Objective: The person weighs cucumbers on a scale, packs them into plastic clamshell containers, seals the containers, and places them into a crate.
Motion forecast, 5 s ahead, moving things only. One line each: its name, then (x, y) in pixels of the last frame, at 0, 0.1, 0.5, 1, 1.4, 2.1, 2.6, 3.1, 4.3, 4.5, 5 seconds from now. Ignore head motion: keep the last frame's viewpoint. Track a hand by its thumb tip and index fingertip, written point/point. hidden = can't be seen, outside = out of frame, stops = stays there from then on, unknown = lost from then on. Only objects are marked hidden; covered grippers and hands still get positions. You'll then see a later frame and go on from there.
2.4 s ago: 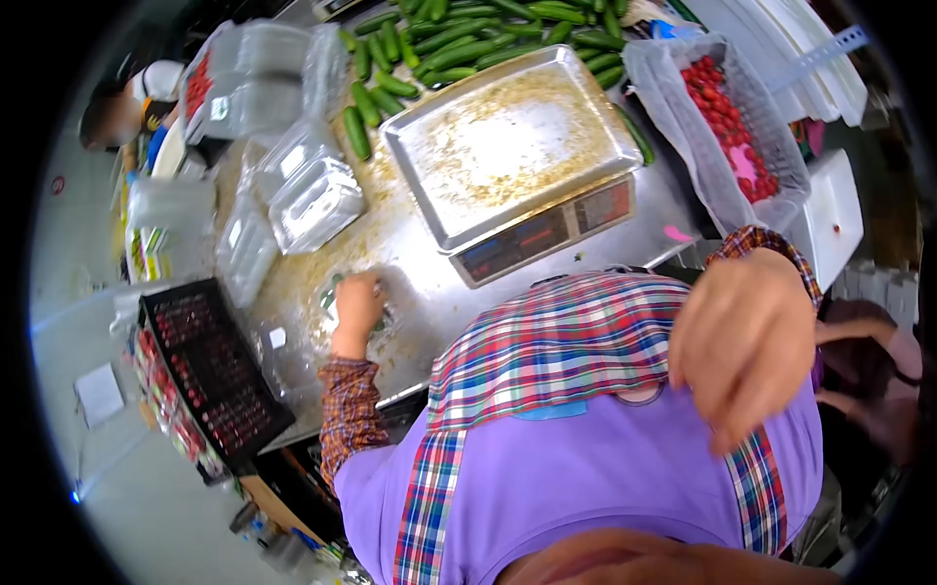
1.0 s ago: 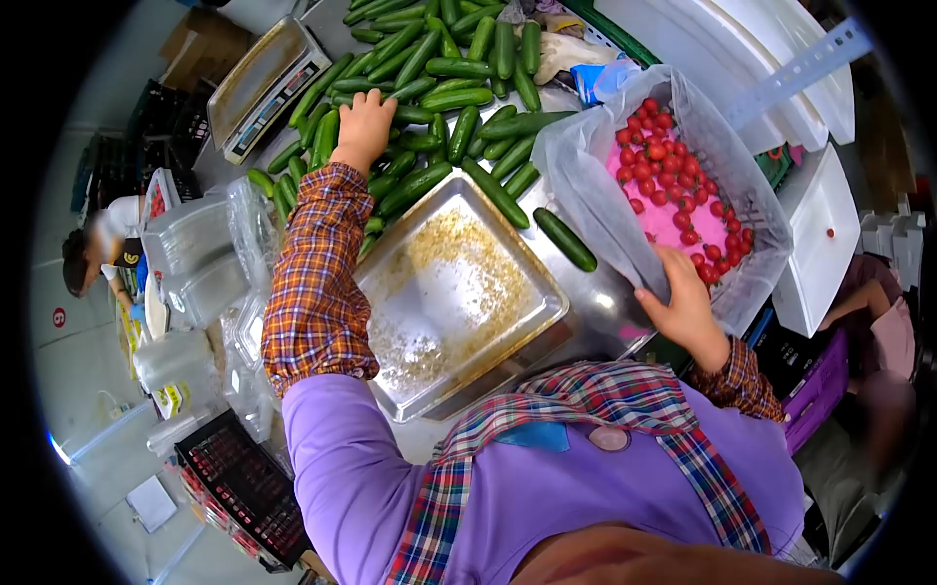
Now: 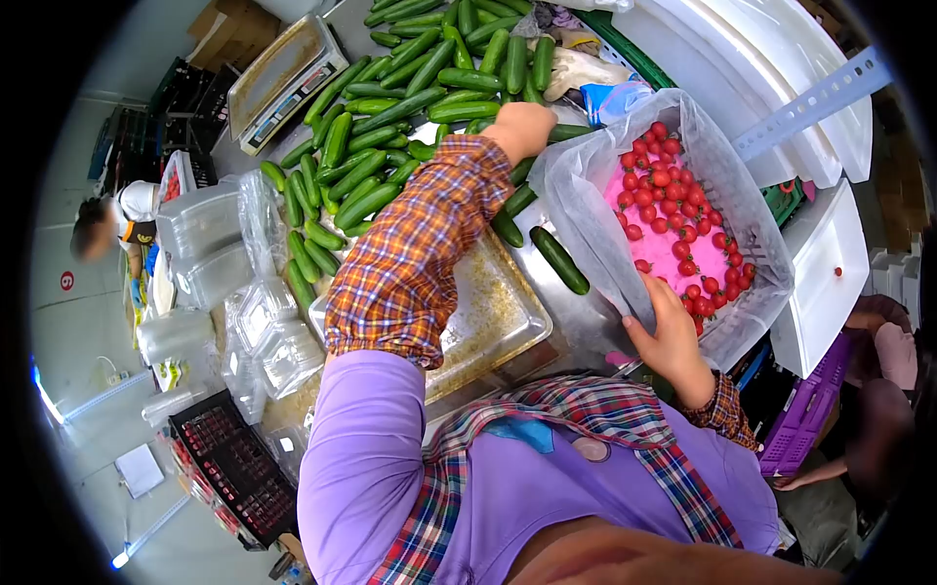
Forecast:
green cucumber: (410, 214) (412, 225) (418, 274) (408, 309) stops
green cucumber: (548, 133) (524, 119) (422, 314) (438, 331) stops
clear clamshell container with label: (287, 446) (287, 446) (287, 446) (287, 446) (287, 446) (287, 446) (310, 461) (303, 459) (317, 474) stops
plastic bag of white foam nets: hidden hidden hidden hidden hidden outside outside outside outside (462, 7) (496, 62)
left hand: (542, 139)/(542, 128) (519, 136)/(519, 111) (422, 328)/(417, 295) (385, 362)/(346, 334) (324, 409)/(311, 395) (313, 457)/(304, 449) (338, 497)/(331, 495) (340, 474)/(335, 478) (348, 471)/(348, 476) (348, 473)/(349, 477) (362, 490)/(350, 482)
right hand: (632, 321)/(643, 275) (635, 323)/(647, 277) (631, 342)/(647, 299) (628, 347)/(644, 311) (624, 345)/(638, 311) (644, 346)/(653, 314) (646, 330)/(642, 304) (661, 163)/(656, 135) outside (534, 62)/(528, 59) (615, 45)/(599, 46)

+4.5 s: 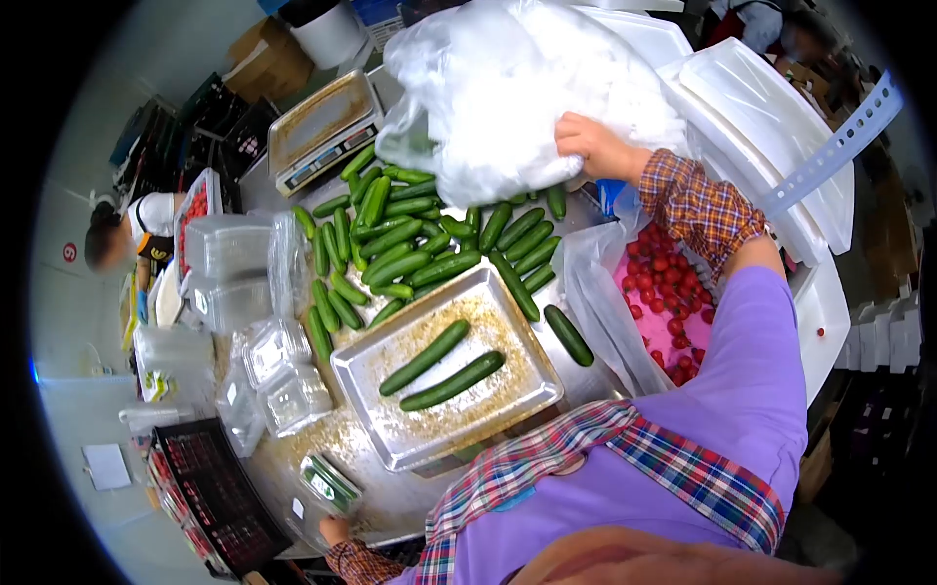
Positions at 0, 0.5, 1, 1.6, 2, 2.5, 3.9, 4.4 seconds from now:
clear clamshell container with label: (302, 512) (306, 518) (308, 528) (301, 569) (365, 522) (369, 522) (361, 511) (361, 511)
plastic bag of white foam nets: (524, 99) (538, 151) (545, 177) (479, 375) stops
white foam net sleeve: hidden hidden hidden hidden (460, 509) (444, 556) (442, 570) (462, 564)
left hand: (337, 514)/(337, 518) (349, 532)/(338, 523) (337, 535)/(335, 537) (347, 567)/(345, 564) (399, 512)/(395, 509) (396, 511)/(389, 508) (425, 547)/(428, 544) (456, 561)/(459, 552)
right hand: (574, 157)/(571, 154) (637, 145)/(624, 145) (474, 223)/(463, 193) (485, 325)/(474, 291) (463, 496)/(452, 474) (458, 544)/(430, 526) (437, 548)/(432, 542) (457, 555)/(448, 545)

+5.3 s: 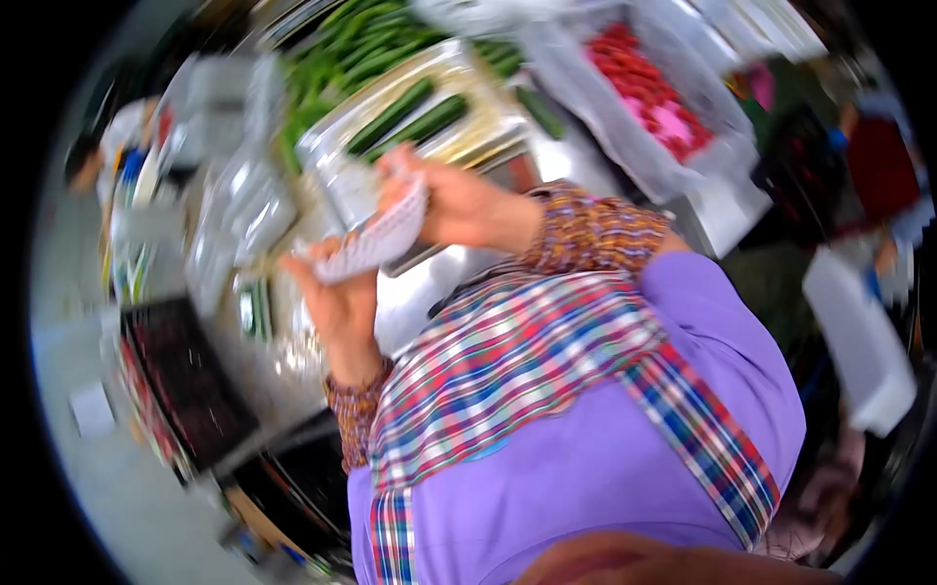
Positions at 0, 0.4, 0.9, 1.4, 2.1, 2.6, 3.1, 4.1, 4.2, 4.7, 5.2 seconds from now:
green cucumber: (391, 116) (391, 116) (391, 116) (391, 116) (391, 116) (391, 116) (400, 133) (338, 338) (339, 344) (342, 355) (342, 355)
green cucumber: (425, 126) (425, 126) (425, 126) (425, 126) (425, 126) (425, 126) (424, 147) (352, 338) (354, 346) (356, 357) (356, 357)
clear clamshell container with label: (307, 325) (307, 325) (307, 325) (307, 325) (307, 325) (307, 325) (307, 325) (307, 325) (307, 325) (338, 341) (341, 337)
white foam net sleeve: (378, 234) (303, 332) (299, 366) (343, 360) (346, 367) (354, 361) stops
left hand: (282, 260)/(316, 263) (296, 365)/(308, 302) (320, 360)/(308, 354) (353, 366)/(353, 363) (355, 348)/(354, 341) (330, 301)/(321, 291) (421, 164)/(384, 131) (361, 346)/(329, 342) (350, 354)/(322, 350) (348, 384)/(341, 379) (356, 374)/(343, 365)
right hand: (404, 145)/(386, 170) (349, 242)/(337, 250) (324, 289)/(325, 276) (351, 315)/(349, 315) (271, 433)/(252, 430) outside unknown

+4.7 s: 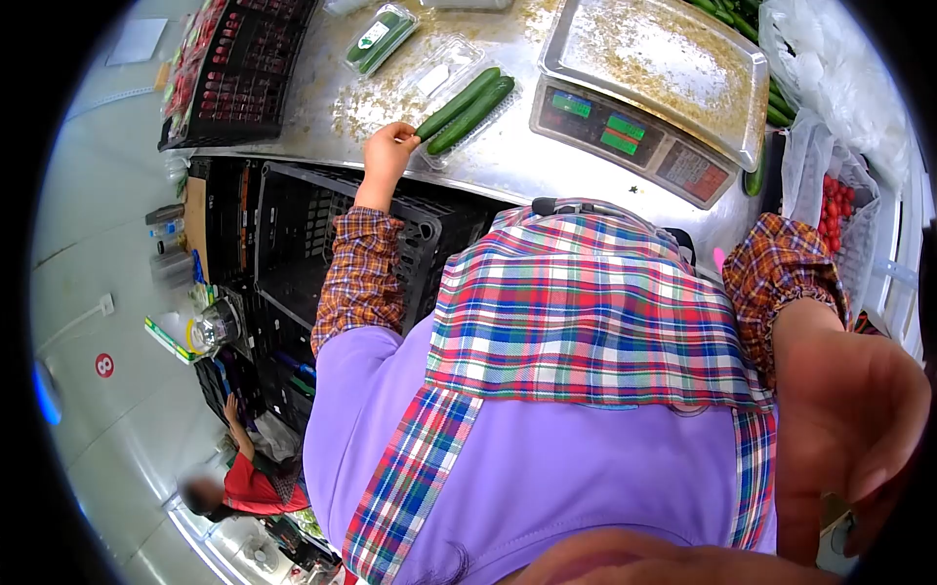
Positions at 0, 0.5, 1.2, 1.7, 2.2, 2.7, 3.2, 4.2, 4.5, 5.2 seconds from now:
green cucumber: (458, 104) (458, 104) (467, 101) (467, 100) (466, 98) (466, 98) (460, 97) (449, 96) (442, 97) (440, 110)
green cucumber: (471, 116) (471, 116) (473, 118) (470, 123) (476, 114) (485, 111) (473, 111) (457, 109) (450, 111) (449, 123)
clear clamshell container with label: (448, 97) (457, 95) (458, 96) (456, 88) (459, 93) (477, 106) (472, 105) (460, 104) (451, 105) (457, 113)
left hand: (414, 137)/(410, 128) (431, 135)/(430, 118) (435, 128)/(432, 123) (499, 77)/(506, 70) (377, 66)/(369, 78) (443, 114)/(444, 105) (437, 138)/(422, 110) (404, 140)/(407, 140) (401, 140)/(401, 138) (407, 118)/(404, 125)

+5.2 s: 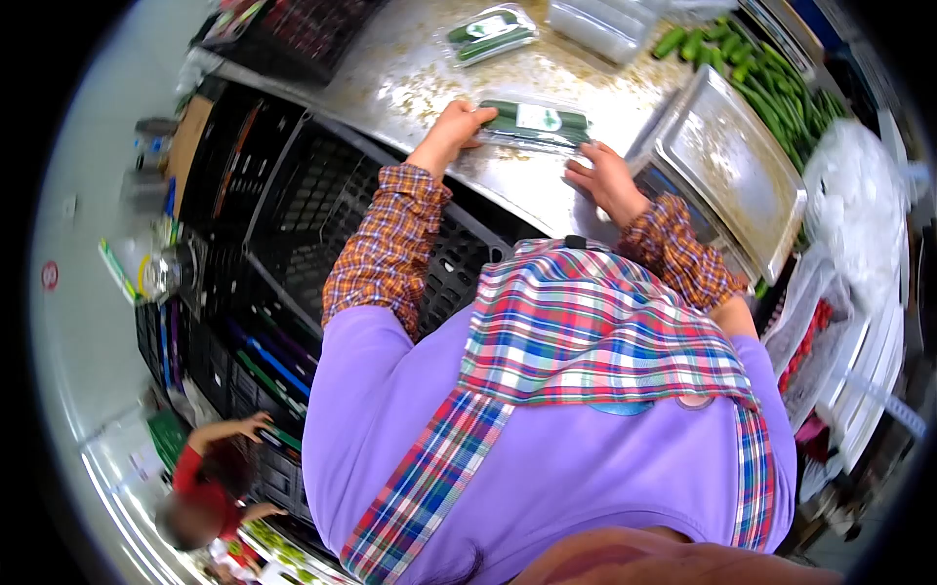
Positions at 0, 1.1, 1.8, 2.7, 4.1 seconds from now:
green cucumber: (533, 116) (358, 191) (360, 195) (349, 214) (530, 116)
green cucumber: (530, 132) (372, 198) (374, 204) (366, 218) (522, 129)
clear clamshell container with label: (533, 124) (366, 194) (368, 199) (358, 214) (524, 124)
left hand: (494, 109)/(479, 114) (342, 213)/(348, 216) (360, 232)/(362, 237) (353, 260)/(351, 252) (460, 123)/(460, 124)
right hand: (583, 144)/(587, 142) (584, 196)/(578, 190) (581, 205)/(577, 200) (570, 227)/(564, 220) (572, 153)/(567, 161)

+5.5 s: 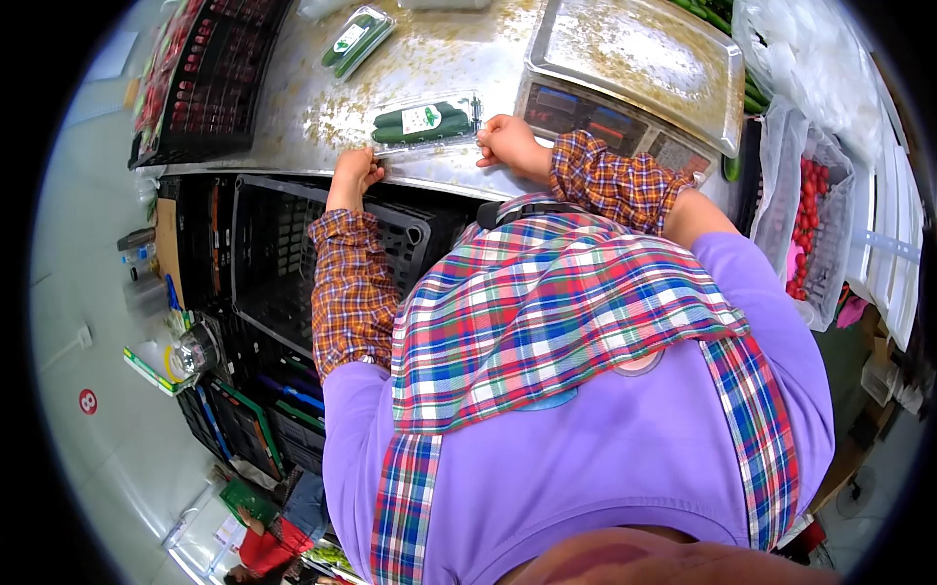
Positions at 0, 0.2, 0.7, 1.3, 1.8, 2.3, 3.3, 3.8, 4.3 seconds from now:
green cucumber: (420, 117) (418, 110) (425, 105) (423, 117) (421, 122) (427, 129) (423, 129) (279, 222) (317, 257)
green cucumber: (423, 132) (421, 127) (425, 121) (424, 133) (421, 138) (427, 146) (424, 147) (297, 228) (323, 255)
clear clamshell container with label: (425, 124) (421, 121) (426, 115) (425, 125) (422, 132) (427, 138) (423, 140) (288, 227) (319, 256)
left hand: (370, 148)/(375, 155) (366, 147)/(371, 151) (362, 137)/(367, 140) (365, 138)/(366, 142) (363, 128)/(366, 129) (368, 127)/(362, 131) (370, 123)/(365, 121) (267, 266)/(275, 249) (324, 276)/(335, 266)
right hand: (477, 133)/(480, 136) (470, 134)/(477, 139) (478, 120)/(488, 134) (479, 118)/(483, 123) (478, 119)/(483, 127) (482, 124)/(486, 132) (483, 125)/(486, 129) (434, 164)/(431, 159) (506, 163)/(501, 160)

